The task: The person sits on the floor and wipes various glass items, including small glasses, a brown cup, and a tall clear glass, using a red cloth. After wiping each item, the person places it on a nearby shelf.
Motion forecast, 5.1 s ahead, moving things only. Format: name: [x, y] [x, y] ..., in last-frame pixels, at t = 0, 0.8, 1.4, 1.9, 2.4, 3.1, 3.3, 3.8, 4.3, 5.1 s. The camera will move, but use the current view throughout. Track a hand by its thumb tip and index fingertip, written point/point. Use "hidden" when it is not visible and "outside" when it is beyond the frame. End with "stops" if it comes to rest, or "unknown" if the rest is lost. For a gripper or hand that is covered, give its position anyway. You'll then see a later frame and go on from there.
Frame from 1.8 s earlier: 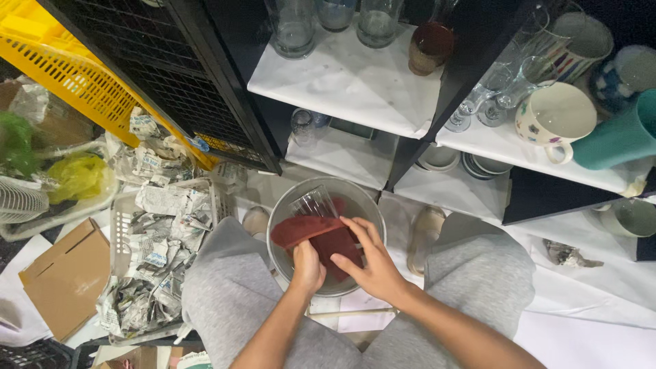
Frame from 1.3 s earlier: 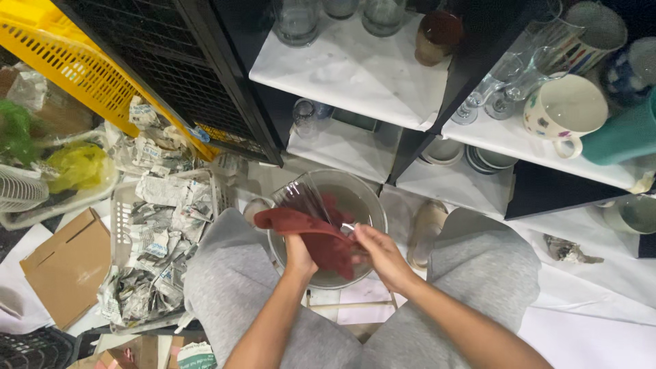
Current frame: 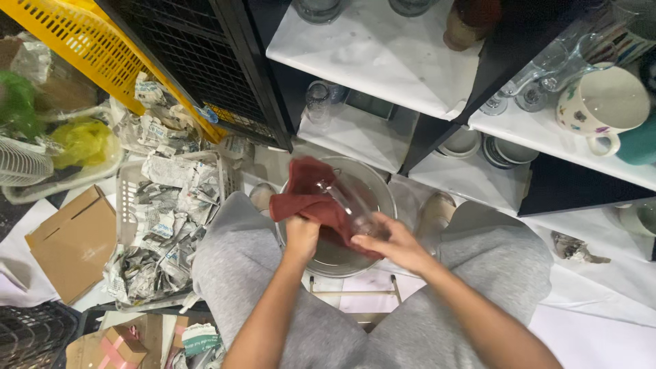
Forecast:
red cloth: [311, 203] [339, 221] [344, 253] [343, 278] [321, 271] [328, 274] [337, 279] [329, 266] [336, 264] [343, 275]
ribbed clear glass: [351, 205] [382, 219] [380, 244] [365, 264] [372, 255] [374, 250] [374, 258] [371, 246] [370, 248] [375, 255]
left hand: [322, 209]/[322, 200] [356, 247]/[352, 221] [341, 283]/[348, 268] [331, 316]/[347, 301] [319, 269]/[331, 260] [327, 284]/[340, 274] [334, 280]/[345, 270] [328, 276]/[343, 269] [336, 283]/[349, 279] [340, 294]/[356, 290]
right hand: [360, 240]/[359, 225] [387, 242]/[397, 201] [387, 262]/[390, 217] [381, 288]/[378, 237] [381, 271]/[395, 228] [398, 247]/[395, 215] [399, 242]/[395, 232] [401, 227]/[392, 212] [385, 214]/[382, 227] [388, 222]/[383, 230]

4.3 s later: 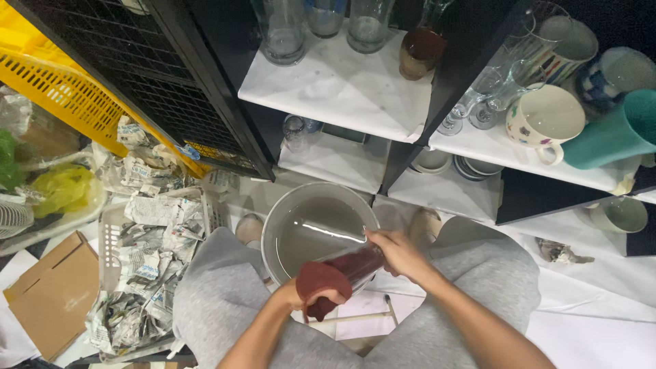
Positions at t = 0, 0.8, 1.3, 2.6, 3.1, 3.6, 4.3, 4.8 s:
red cloth: [326, 282] [333, 292] [323, 279] [343, 295] [299, 231] [297, 229] [262, 218] [293, 220]
ribbed clear glass: [357, 263] [363, 269] [357, 249] [387, 280] [430, 214] [430, 166] [426, 162] [426, 162]
left hand: [327, 301]/[339, 296] [330, 312]/[347, 307] [322, 277]/[337, 273] [350, 315]/[355, 307] [286, 262]/[313, 241] [287, 259]/[302, 220] [282, 226]/[273, 190] [319, 239]/[321, 223]
right hand: [370, 229]/[368, 242] [374, 236]/[370, 244] [384, 227]/[377, 224] [393, 292]/[377, 287] [422, 240]/[430, 205] [411, 179]/[437, 160] [417, 189]/[437, 182] [332, 238]/[336, 224]

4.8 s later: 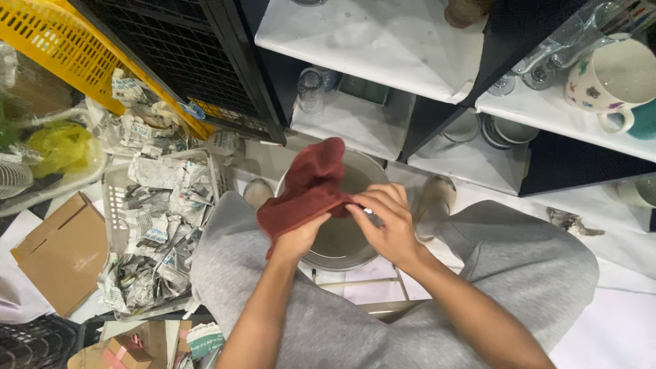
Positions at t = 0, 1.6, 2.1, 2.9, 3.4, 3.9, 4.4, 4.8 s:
red cloth: [305, 193] [295, 197] [303, 200] [309, 203] [343, 240] [346, 251] [350, 243] [362, 261]
tall clear glass: hidden hidden hidden [355, 187] [377, 198] [369, 200] [364, 205] [374, 210]
left hand: [330, 213]/[332, 197] [335, 192]/[340, 186] [329, 171]/[342, 180] [322, 176]/[345, 179] [351, 244]/[373, 209] [357, 250]/[354, 223] [346, 218]/[349, 210] [342, 223]/[367, 223]

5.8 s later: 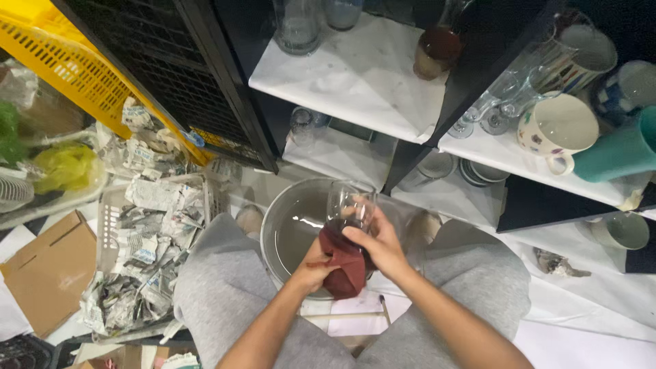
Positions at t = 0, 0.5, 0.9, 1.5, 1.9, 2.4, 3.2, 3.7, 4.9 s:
red cloth: [344, 264] [319, 256] [323, 246] [326, 255] [332, 253] [309, 229] [287, 239] [265, 224] [343, 302]
tall clear glass: [350, 220] [311, 211] [314, 204] [318, 206] [318, 208] [297, 209] [287, 226] [302, 232] [357, 279]
left hand: [350, 256]/[345, 229] [302, 227]/[309, 219] [322, 238]/[321, 223] [318, 233]/[321, 225] [316, 233]/[319, 223] [310, 235]/[308, 221] [260, 231]/[280, 216] [259, 220]/[266, 211] [347, 344]/[358, 318]
right hand: [349, 231]/[355, 200] [340, 242]/[341, 228] [349, 235]/[344, 225] [337, 237]/[348, 226] [347, 214]/[345, 219] [322, 251]/[337, 226] [331, 237]/[306, 263] [326, 273]/[337, 238] [386, 252]/[375, 252]

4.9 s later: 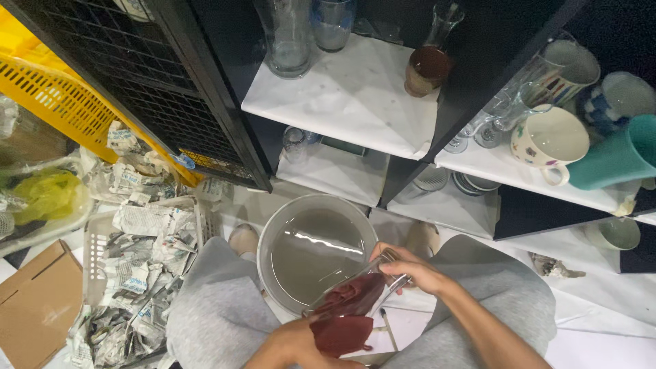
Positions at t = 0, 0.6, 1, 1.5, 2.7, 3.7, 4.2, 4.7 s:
red cloth: [343, 318] [323, 310] [322, 309] [320, 310] [315, 293] [305, 259] [305, 253] [297, 227]
tall clear glass: [357, 294] [349, 288] [360, 282] [356, 282] [352, 278] [347, 254] [358, 241] [324, 226]
left hand: [349, 361]/[359, 334] [330, 355]/[348, 306] [318, 346]/[340, 313] [317, 348]/[339, 312] [308, 306]/[324, 281] [312, 290]/[323, 278] [312, 264]/[313, 244] [295, 244]/[296, 214]
right hand: [384, 266]/[373, 265] [392, 298]/[377, 259] [393, 298]/[383, 265] [391, 291]/[374, 256] [382, 246]/[373, 237] [379, 227]/[376, 223] [394, 215]/[391, 211] [381, 221]/[368, 217]

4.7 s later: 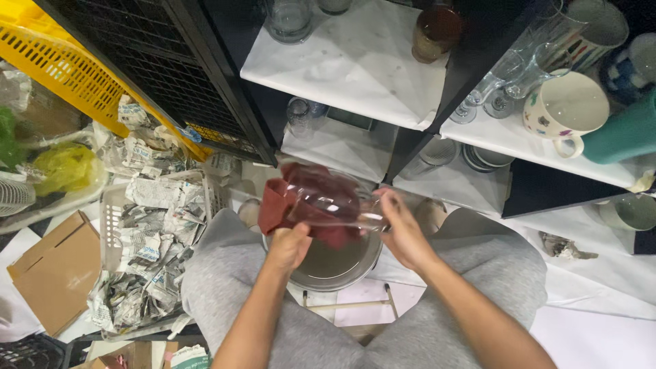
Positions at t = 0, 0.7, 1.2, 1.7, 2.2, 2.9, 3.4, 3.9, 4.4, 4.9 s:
red cloth: [302, 205] [305, 206] [302, 200] [330, 197] [273, 213] [273, 215] [279, 218] [266, 218] [229, 212] [223, 217]
tall clear glass: [330, 203] [396, 137] [380, 40] [376, 35] [377, 20] [412, 5] [409, 11] [406, 18] [403, 25] [403, 25]
blue-patterned glass mug: [333, 5] [333, 5] [333, 5] [333, 5] [333, 5] [333, 5] outside [344, 24] [329, 147] [323, 196]
left hand: [301, 222]/[302, 192] [307, 203]/[304, 193] [333, 238]/[330, 208] [336, 223]/[328, 205] [309, 202]/[298, 184] [311, 207]/[298, 194] [310, 218]/[296, 208] [298, 203]/[279, 198] [259, 196]/[241, 183] [266, 208]/[233, 195]
right hand: [388, 198]/[374, 196] [353, 197]/[394, 133] [351, 69]/[412, 9] [359, 98]/[406, 53] [332, 83]/[354, 28] [348, 43]/outside outside [349, 21]/[374, 13] [377, 138]/[377, 156] [365, 178]/[362, 198]

